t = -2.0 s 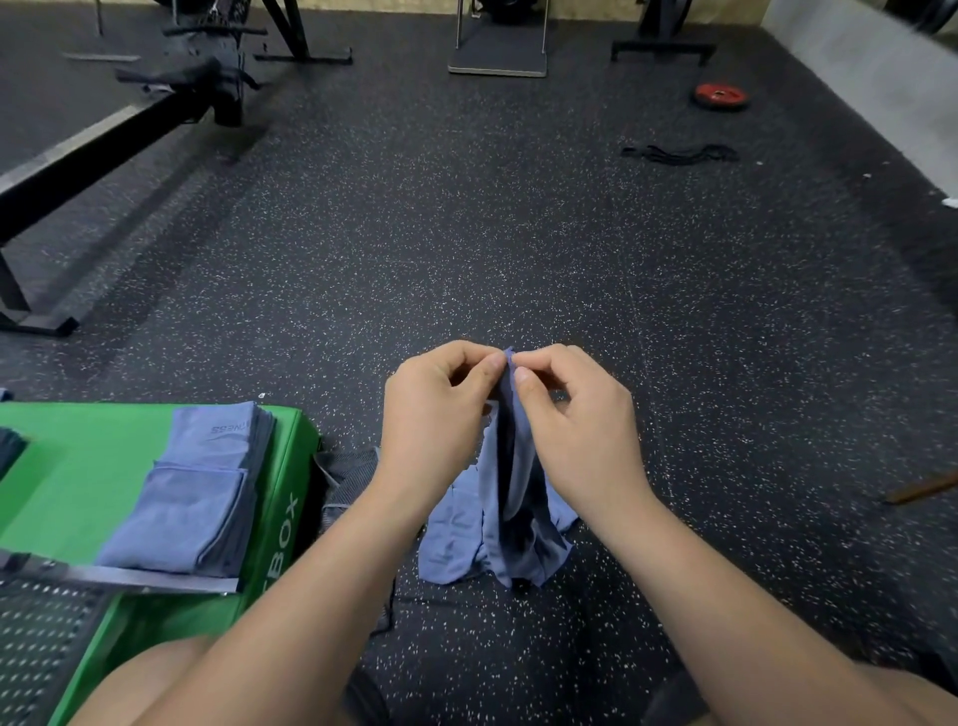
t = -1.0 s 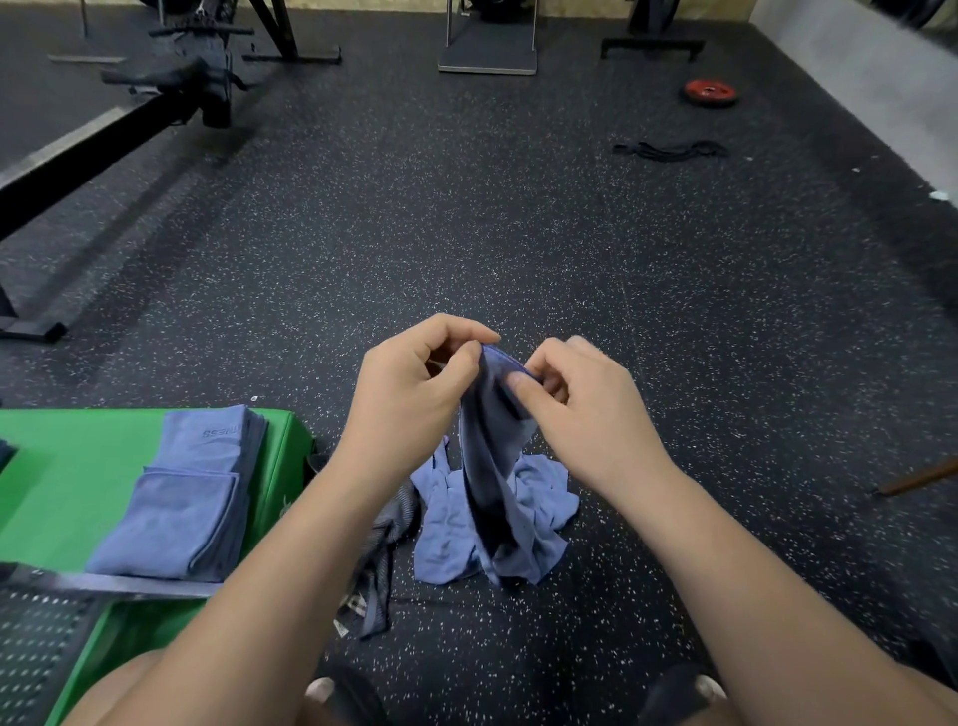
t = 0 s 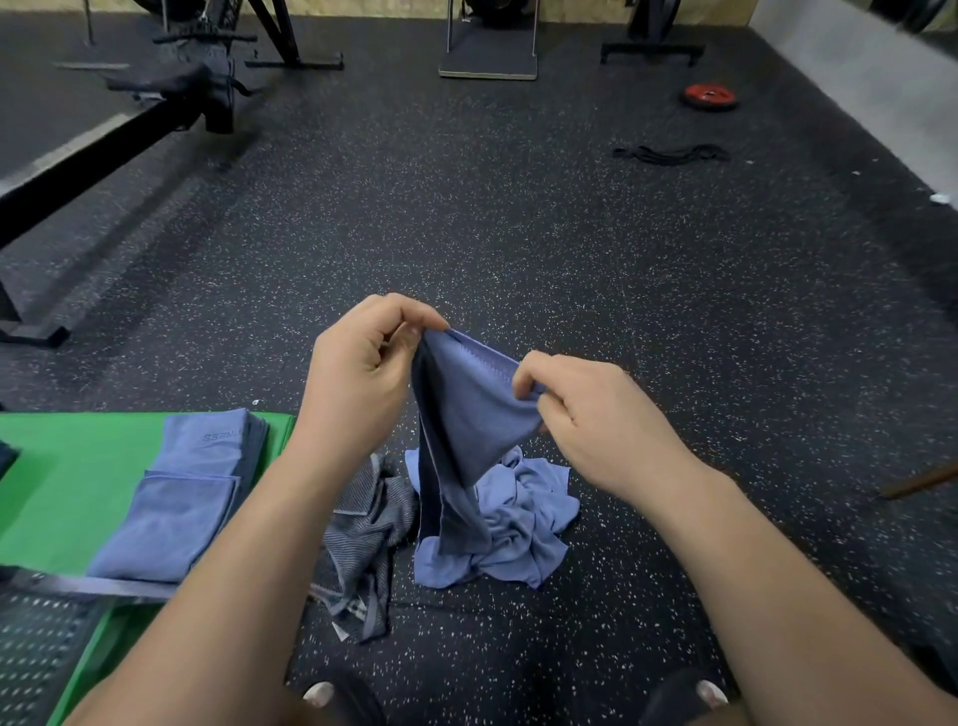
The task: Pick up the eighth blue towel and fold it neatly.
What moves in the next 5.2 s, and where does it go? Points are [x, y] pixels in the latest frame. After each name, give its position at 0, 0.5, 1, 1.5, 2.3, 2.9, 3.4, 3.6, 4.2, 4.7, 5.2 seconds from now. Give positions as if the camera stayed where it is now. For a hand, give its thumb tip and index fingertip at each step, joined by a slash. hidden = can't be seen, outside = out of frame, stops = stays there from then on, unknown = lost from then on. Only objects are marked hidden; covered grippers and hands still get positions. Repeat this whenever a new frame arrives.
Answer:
blue towel with FITNESS logo: [465, 419] [466, 410] [500, 415] [498, 438] [565, 435] [564, 401] [538, 462] [528, 462] [543, 378] [539, 384] [547, 500]
left hand: [406, 331]/[440, 328] [396, 325]/[428, 321] [420, 325]/[438, 316] [486, 369]/[505, 360] [523, 395]/[525, 386] [474, 394]/[472, 397] [511, 405]/[515, 412] [510, 404]/[503, 411] [458, 379]/[466, 382] [461, 392]/[448, 388] [514, 428]/[503, 421]
right hand: [550, 394]/[526, 396] [544, 396]/[554, 398] [574, 336]/[574, 287] [491, 412]/[500, 348] [576, 323]/[572, 334] [672, 270]/[664, 284] [501, 417]/[521, 416] [517, 406]/[543, 416] [634, 320]/[651, 344] [604, 338]/[622, 335] [510, 446]/[535, 442]

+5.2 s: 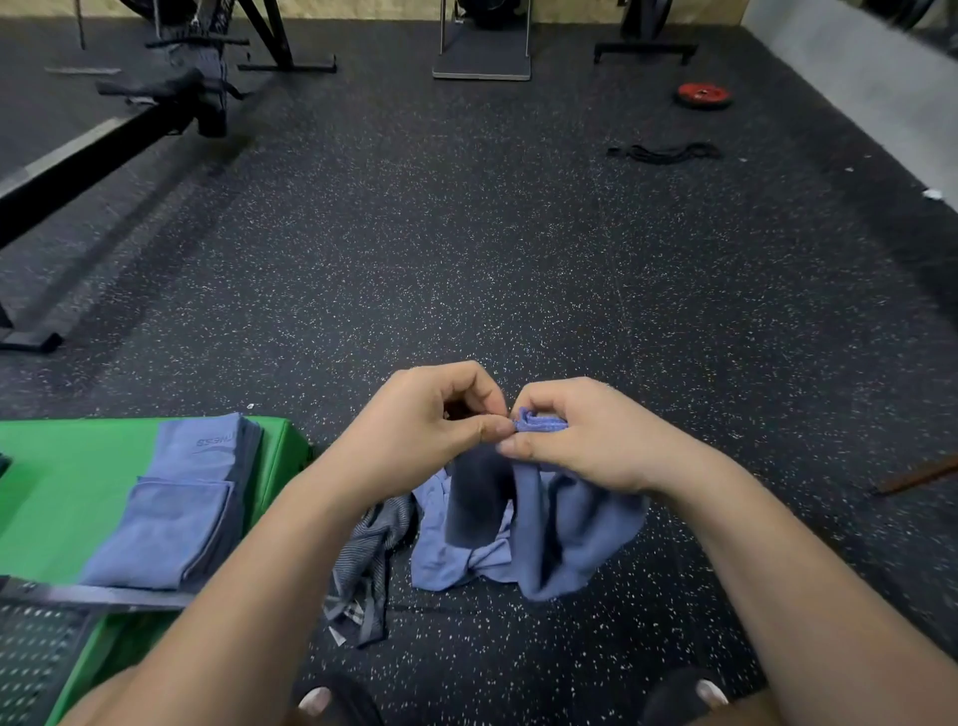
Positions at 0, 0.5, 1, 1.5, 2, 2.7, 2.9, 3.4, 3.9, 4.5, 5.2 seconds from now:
blue towel with FITNESS logo: [539, 501] [524, 434] [541, 391] [545, 382] [503, 481] [502, 476] [490, 476] [478, 446] [506, 415] [506, 411] [499, 487]
left hand: [506, 429]/[494, 423] [498, 433]/[472, 442] [436, 388]/[419, 399] [412, 359]/[399, 372] [430, 376]/[419, 385] [500, 408]/[497, 412] [503, 405]/[502, 409] [494, 383]/[507, 380] [487, 402]/[469, 382] [438, 362]/[442, 361] [509, 392]/[488, 358]
right hand: [501, 448]/[526, 443] [557, 383]/[574, 382] [598, 353]/[617, 358] [609, 352]/[627, 358] [557, 360]/[568, 372] [518, 405]/[507, 413] [525, 409]/[485, 406] [512, 397]/[495, 393] [545, 350]/[534, 359] [569, 343]/[567, 356] [495, 406]/[505, 412]

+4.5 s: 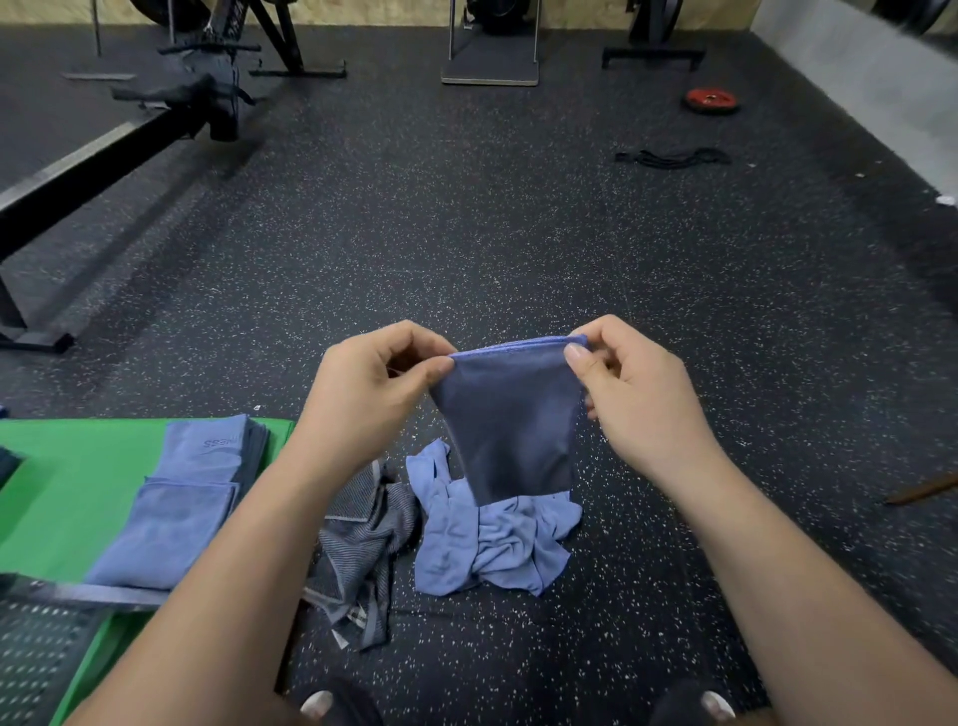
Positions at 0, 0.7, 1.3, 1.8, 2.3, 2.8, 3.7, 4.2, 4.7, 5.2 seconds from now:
blue towel with FITNESS logo: [512, 416] [504, 493] [572, 406] [555, 365] [519, 424] [502, 464] [497, 454] [524, 387] [441, 362] [241, 397]
left hand: [445, 367]/[448, 365] [515, 398]/[494, 363] [491, 446]/[456, 437] [409, 335]/[406, 356] [453, 349]/[442, 387] [489, 372]/[487, 396] [507, 403]/[511, 385] [467, 371]/[453, 376] [387, 308]/[385, 334] [210, 348]/[196, 369]
right hand: [576, 348]/[573, 362] [501, 411]/[511, 418] [627, 304]/[633, 325] [690, 288]/[689, 308] [572, 348]/[584, 354] [496, 417]/[507, 397] [518, 420]/[525, 419] [572, 333]/[584, 356] [499, 310]/[513, 350] [299, 390]/[311, 395]

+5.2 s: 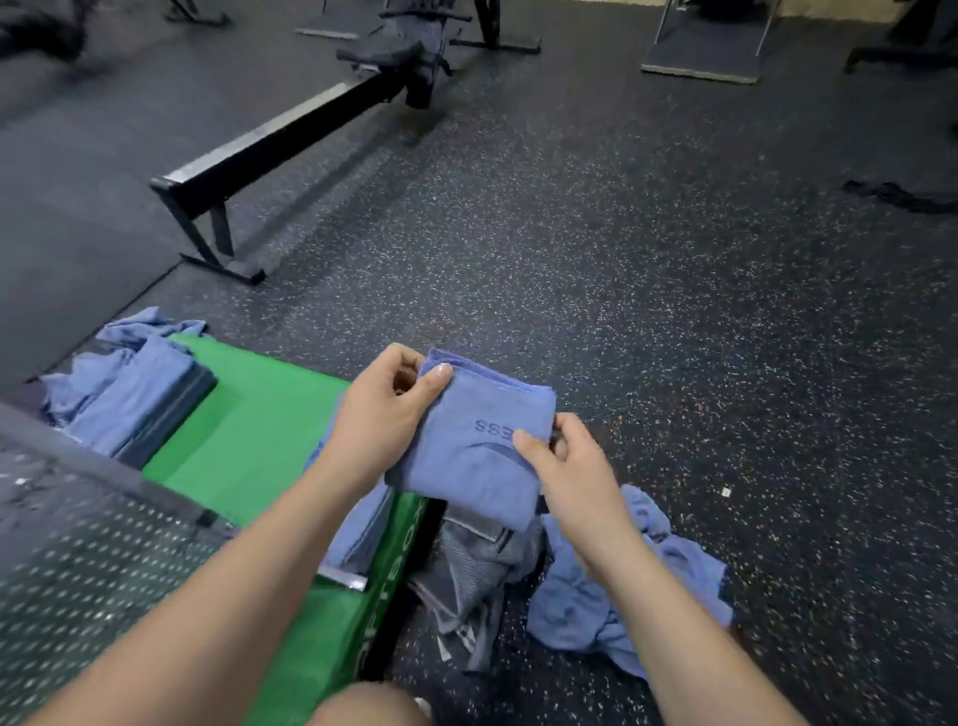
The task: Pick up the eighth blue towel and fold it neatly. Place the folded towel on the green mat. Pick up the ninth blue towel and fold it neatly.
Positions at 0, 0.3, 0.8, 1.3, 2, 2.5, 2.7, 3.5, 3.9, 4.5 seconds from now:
blue towel with FITNESS logo: [474, 437] [389, 414] [375, 413] [379, 421] stops
blue towel: [584, 599] [584, 599] [584, 599] [584, 599] [584, 599] [584, 599] [589, 593] [653, 528] [732, 531] [770, 604]
left hand: [445, 366]/[425, 383] [377, 373]/[364, 370] [362, 385]/[356, 376] [357, 390]/[346, 374] [518, 516]/[522, 501] [567, 610]/[548, 580] [568, 603]/[552, 593] [711, 473]/[691, 462] [809, 435]/[812, 413] [805, 528]/[906, 489]
right hand: [520, 435]/[531, 442] [425, 416]/[439, 403] [408, 426]/[420, 412] [398, 441]/[415, 425] [578, 553]/[574, 545] [615, 585]/[618, 567] [621, 582]/[623, 577] [729, 518]/[729, 509] [841, 454]/[854, 442] [930, 500]/[908, 510]

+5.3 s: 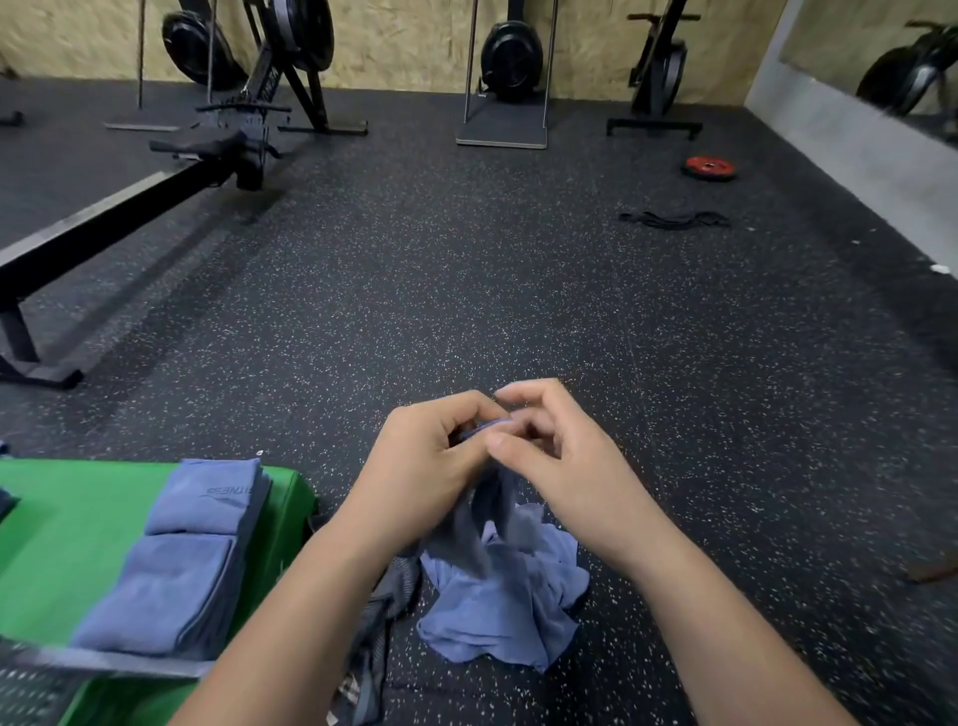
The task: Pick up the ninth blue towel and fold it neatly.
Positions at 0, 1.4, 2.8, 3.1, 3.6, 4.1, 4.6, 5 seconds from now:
blue towel: [479, 509] [482, 479] [567, 458] [530, 476] [516, 517] [508, 511] [491, 508] [500, 497]
left hand: [512, 425]/[508, 441] [439, 383]/[445, 392] [431, 415]/[426, 430] [431, 373]/[424, 398] [485, 398]/[490, 413] [498, 409]/[496, 421] [478, 400]/[487, 396] [490, 405]/[498, 405]
right hand: [495, 439]/[498, 407] [507, 404]/[520, 431] [676, 341]/[663, 364] [653, 352]/[645, 368] [528, 407]/[525, 416] [517, 408]/[513, 422] [502, 436]/[481, 386] [503, 435]/[511, 427]

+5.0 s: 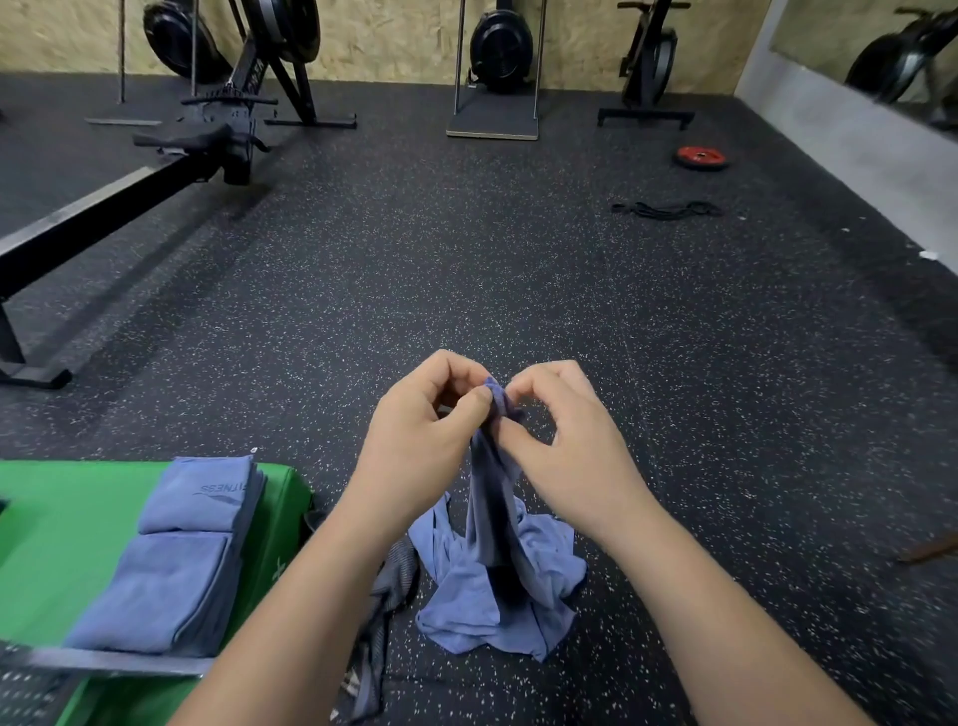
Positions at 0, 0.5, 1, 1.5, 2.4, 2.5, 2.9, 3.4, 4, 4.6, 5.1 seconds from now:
blue towel: [495, 486] [490, 464] [496, 455] [493, 492] [572, 478] [565, 477] [563, 479] [576, 443] [516, 500] [538, 455] [547, 410]
left hand: [484, 394]/[491, 394] [433, 367]/[439, 368] [414, 350]/[421, 352] [488, 401]/[498, 397] [548, 471]/[538, 461] [541, 457]/[529, 450] [541, 482]/[530, 478] [482, 439]/[478, 457] [504, 441]/[501, 443] [528, 466]/[484, 493] [477, 441]/[449, 462]
right hand: [497, 424]/[506, 416] [521, 424]/[531, 425] [578, 359]/[579, 363] [489, 423]/[505, 424] [577, 359]/[578, 379] [590, 355]/[593, 378] [596, 347]/[602, 372] [716, 306]/[705, 324] [493, 461]/[495, 438] [566, 389]/[576, 397] [600, 356]/[606, 354]

